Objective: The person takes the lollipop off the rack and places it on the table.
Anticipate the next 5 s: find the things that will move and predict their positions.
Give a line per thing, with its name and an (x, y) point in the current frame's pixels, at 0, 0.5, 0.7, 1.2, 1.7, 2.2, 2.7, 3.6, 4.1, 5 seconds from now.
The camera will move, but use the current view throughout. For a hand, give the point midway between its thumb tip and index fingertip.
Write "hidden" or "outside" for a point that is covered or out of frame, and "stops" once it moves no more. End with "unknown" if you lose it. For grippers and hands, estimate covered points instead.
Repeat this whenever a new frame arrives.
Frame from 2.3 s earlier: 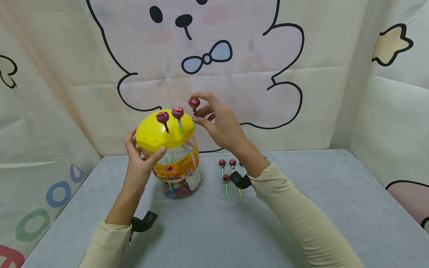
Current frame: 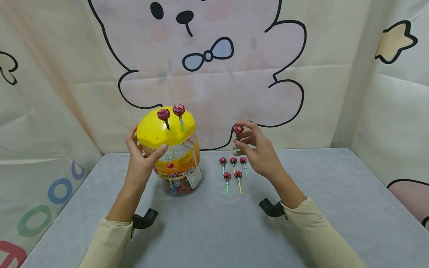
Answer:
red lollipop with green stick: (238, 133) (245, 139) (245, 140) (250, 140) (248, 144) (252, 155) (250, 165) (250, 173) (250, 176) (252, 178)
right hand: (238, 134) (245, 141) (246, 141) (249, 140) (249, 145) (252, 155) (250, 165) (250, 174) (251, 177) (254, 179)

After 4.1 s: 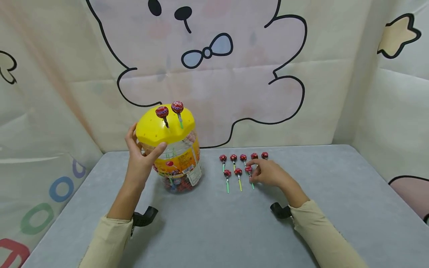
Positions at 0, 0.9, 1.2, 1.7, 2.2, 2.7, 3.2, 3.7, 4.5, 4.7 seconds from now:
right hand: (251, 174) (255, 177) (253, 171) (203, 137) (191, 134) stops

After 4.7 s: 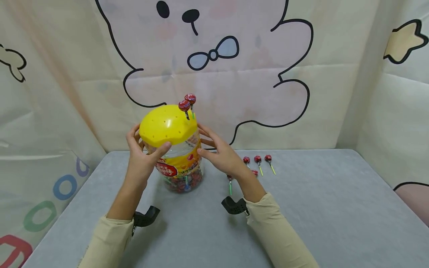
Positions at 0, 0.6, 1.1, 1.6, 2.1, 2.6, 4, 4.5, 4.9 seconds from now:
red lollipop with green stick: (191, 103) (191, 103) (203, 94) (234, 121) (260, 141) (266, 155) (266, 176) stops
right hand: (199, 136) (193, 104) (205, 93) (234, 120) (261, 140) (268, 156) (267, 174) (260, 161) (202, 142)

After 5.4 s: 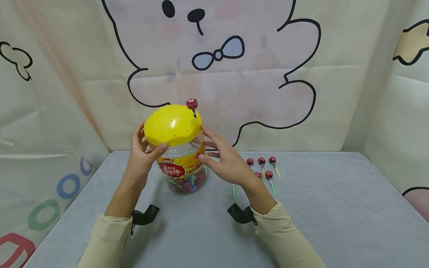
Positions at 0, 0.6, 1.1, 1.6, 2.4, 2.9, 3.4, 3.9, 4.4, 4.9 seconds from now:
red lollipop with yellow stick: (192, 106) (192, 106) (192, 106) (197, 102) (203, 95) (216, 101) (234, 115) (246, 126) (259, 133) (275, 143)
right hand: (201, 141) (204, 139) (205, 136) (199, 102) (201, 96) (213, 101) (229, 116) (242, 125) (256, 133) (272, 143)

